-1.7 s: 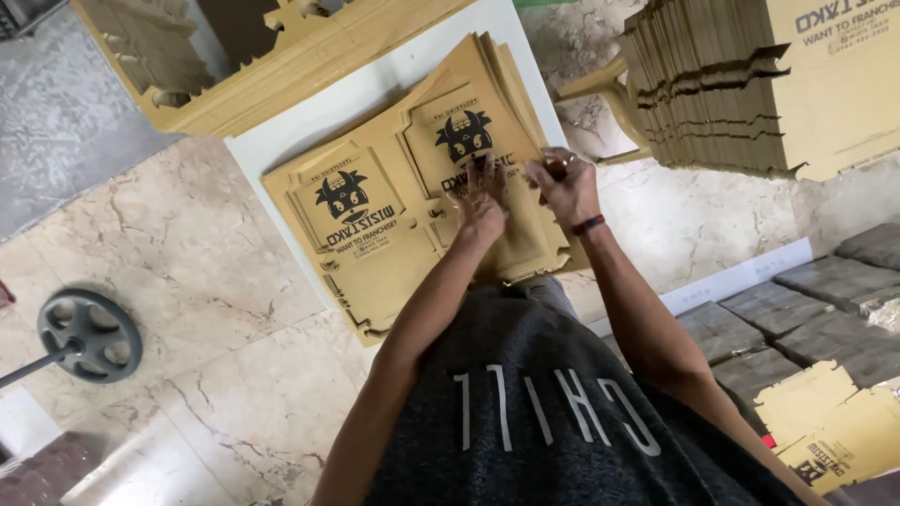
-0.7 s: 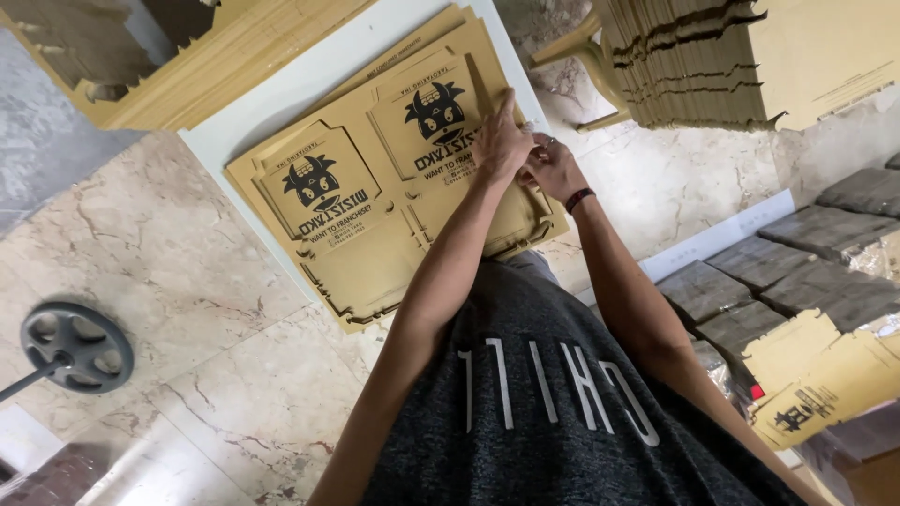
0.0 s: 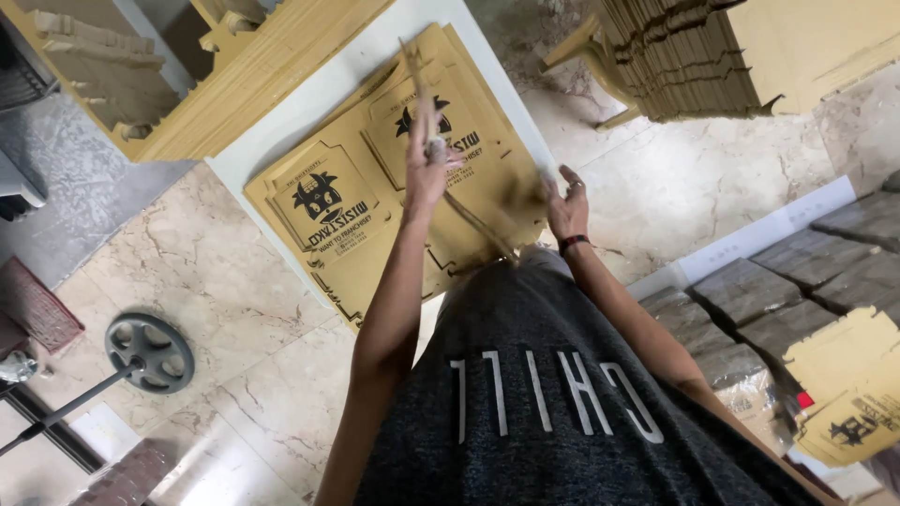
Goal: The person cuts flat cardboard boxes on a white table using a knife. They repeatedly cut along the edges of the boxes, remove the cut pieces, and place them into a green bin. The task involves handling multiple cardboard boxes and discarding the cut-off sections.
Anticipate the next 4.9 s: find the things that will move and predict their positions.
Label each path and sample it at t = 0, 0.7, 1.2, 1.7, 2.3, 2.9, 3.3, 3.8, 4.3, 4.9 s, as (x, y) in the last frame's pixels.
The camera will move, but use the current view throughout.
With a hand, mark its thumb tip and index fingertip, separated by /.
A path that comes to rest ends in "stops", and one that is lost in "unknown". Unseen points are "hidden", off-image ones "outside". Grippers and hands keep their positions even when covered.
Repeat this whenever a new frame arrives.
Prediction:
bunch of die-cut printed box blanks: (461, 176) (461, 167) (453, 166) (502, 156) outside outside outside outside hidden hidden
cardboard offcut frame: (398, 197) (372, 202) (352, 206) (368, 206) (394, 208) (399, 205) (384, 201) (391, 203) (395, 207) (401, 188)
left hand: (440, 136)/(422, 100) (401, 179)/(402, 172) (373, 186)/(375, 186) (426, 139)/(425, 153) (513, 124)/(495, 130) (486, 238)/(451, 219) (441, 291)/(402, 292) (332, 313)/(308, 325) (351, 319)/(352, 325) (291, 284)/(271, 284)
right hand: (545, 173)/(557, 169) (522, 216)/(526, 230) (526, 223)/(533, 247) (585, 177)/(586, 204) outside outside outside (547, 222)/(577, 190) (544, 212)/(563, 189) (543, 199)/(552, 187)

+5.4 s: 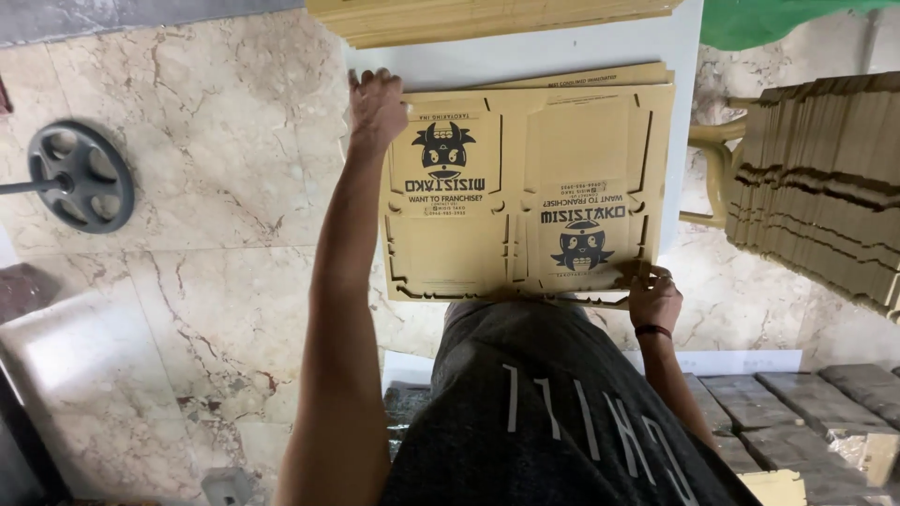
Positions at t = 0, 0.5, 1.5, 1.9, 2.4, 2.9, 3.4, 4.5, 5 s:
cardboard offcut frame: (517, 194) (512, 195) (509, 212) (516, 208) (518, 222) stops
left hand: (393, 106)/(395, 87) (399, 107)/(410, 93) (407, 108)/(409, 93) (400, 120)/(402, 99) (507, 289)/(526, 238) (486, 282)/(539, 253) (513, 316)/(536, 252) (464, 234)/(504, 208) (445, 325)/(456, 305)
right hand: (638, 280)/(647, 270) (639, 268)/(645, 272) (577, 299)/(569, 300) (559, 295)/(546, 293) (530, 296)/(519, 308) (511, 296)/(498, 315) (509, 299)/(497, 314) (516, 304)/(510, 293) (511, 300)/(508, 294)

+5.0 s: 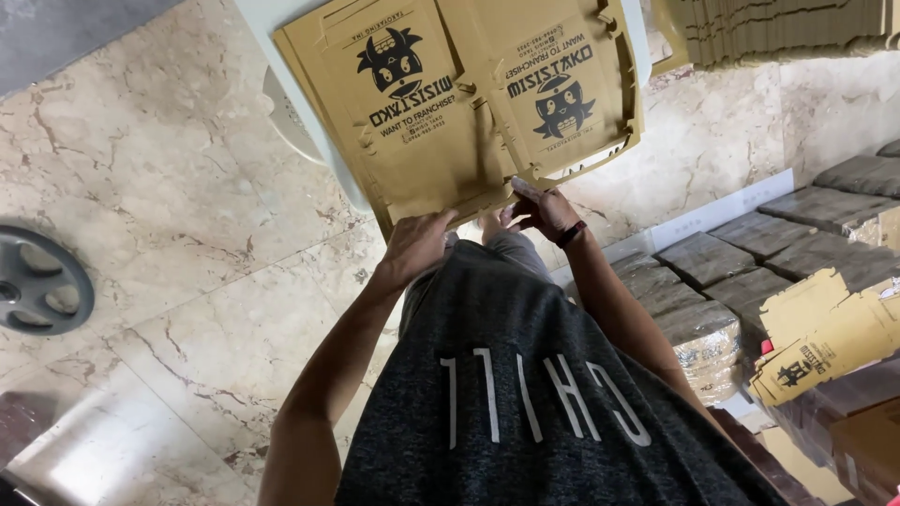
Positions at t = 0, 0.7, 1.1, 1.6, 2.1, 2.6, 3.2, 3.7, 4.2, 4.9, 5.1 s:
cardboard offcut frame: (482, 84) (489, 70) (488, 73) (486, 69) (479, 79) (473, 89) (471, 93) (478, 85) (499, 85) (513, 77) (508, 36)
left hand: (455, 236)/(458, 212) (371, 165)/(349, 105) (367, 148)/(368, 121) (363, 135)/(366, 122) (371, 147)/(374, 121) (370, 140)/(375, 113) (389, 148)/(380, 112) (399, 148)/(388, 116) (392, 150)/(389, 114) (378, 140)/(392, 116) (360, 134)/(372, 92)
right hand: (512, 184)/(506, 184) (525, 170)/(518, 163) (529, 171)/(521, 168) (532, 165)/(526, 160) (524, 179)/(521, 190) (581, 174)/(573, 189) (631, 98)/(643, 82) (644, 40)/outside (658, 29)/(627, 6) outside outside

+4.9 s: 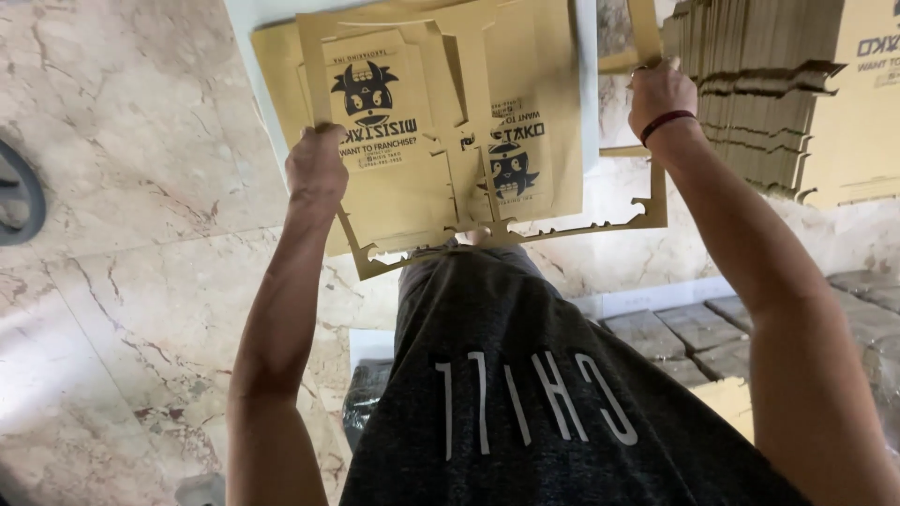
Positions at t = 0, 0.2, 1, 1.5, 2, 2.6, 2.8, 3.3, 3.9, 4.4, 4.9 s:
cardboard offcut frame: (478, 129) (475, 99) outside outside outside outside stops
bunch of die-cut printed box blanks: (382, 145) (382, 145) (382, 145) (382, 145) (382, 145) (382, 145) (379, 146) (374, 189) (490, 140) outside (890, 56)
left hand: (319, 159)/(339, 139) (294, 152)/(316, 117) outside outside outside (326, 181)/(288, 190) (342, 196)/(324, 208) (347, 262)/(346, 261) (450, 195)/(440, 170) (820, 124)/(796, 75) (882, 104)/(817, 57)
right hand: (646, 99)/(652, 82) (676, 70)/(675, 60) unknown

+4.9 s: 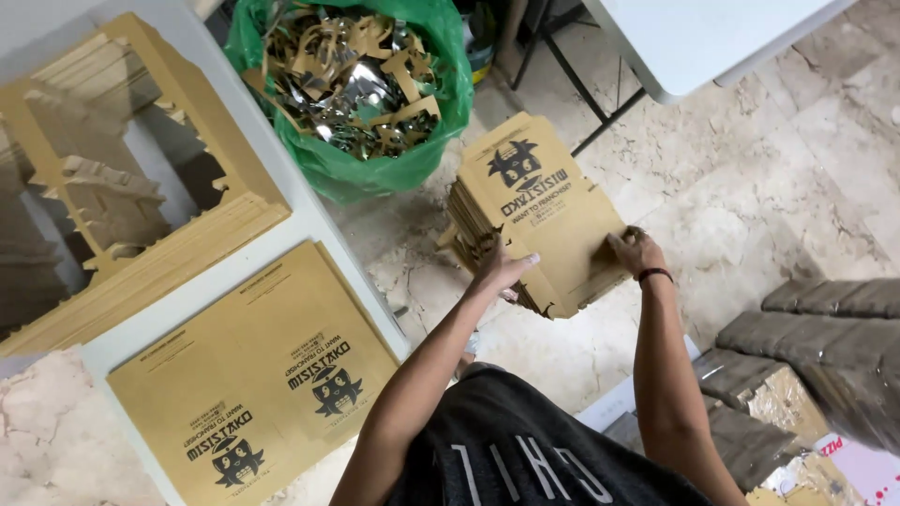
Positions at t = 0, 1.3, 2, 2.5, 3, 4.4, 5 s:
bunch of die-cut printed box blanks: (546, 214) (574, 287) stops
bunch of full printed cardboard sheets: (256, 387) (271, 369) (263, 370) (263, 371) (269, 371) (279, 401) (281, 381)
left hand: (537, 257)/(496, 237) (179, 495)/(171, 488) (189, 491)/(174, 480) (190, 490)/(175, 479) (180, 491)/(177, 483) outside (298, 440)/(277, 408)
right hand: (605, 235)/(624, 231) (391, 377)/(410, 369) (374, 377)/(400, 377) (374, 374)/(404, 376) (374, 380)/(403, 363) (383, 419)/(396, 423) (406, 385)/(409, 381)

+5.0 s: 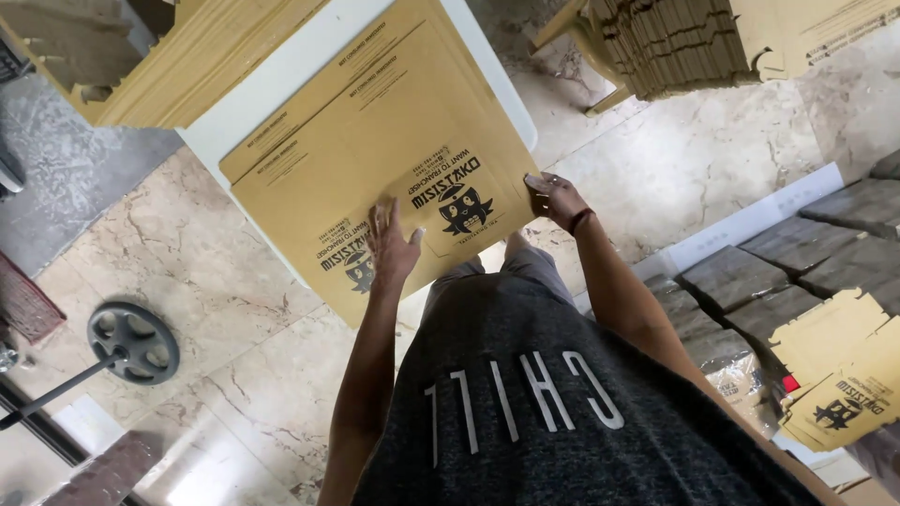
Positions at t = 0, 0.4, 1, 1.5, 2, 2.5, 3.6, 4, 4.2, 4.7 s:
bunch of full printed cardboard sheets: (387, 176) (388, 174) (376, 174) (368, 170) (369, 175) (359, 151) (362, 173) (357, 177) stops
left hand: (418, 228)/(393, 196) (420, 237)/(400, 207) (483, 201)/(473, 153) (490, 208)/(484, 145) (476, 205)/(482, 147) (462, 172)/(478, 139) (461, 138)/(432, 97) (470, 115)/(402, 82) (466, 128)/(409, 82) (455, 144)/(417, 88)
right hand: (528, 179)/(529, 176) (530, 181)/(529, 180) (509, 213)/(516, 216) (496, 201)/(514, 214) (490, 197)/(500, 213) (487, 202)/(498, 220) (466, 135)/(476, 154) (465, 138)/(477, 165) (471, 123)/(475, 157) (467, 115)/(470, 146)

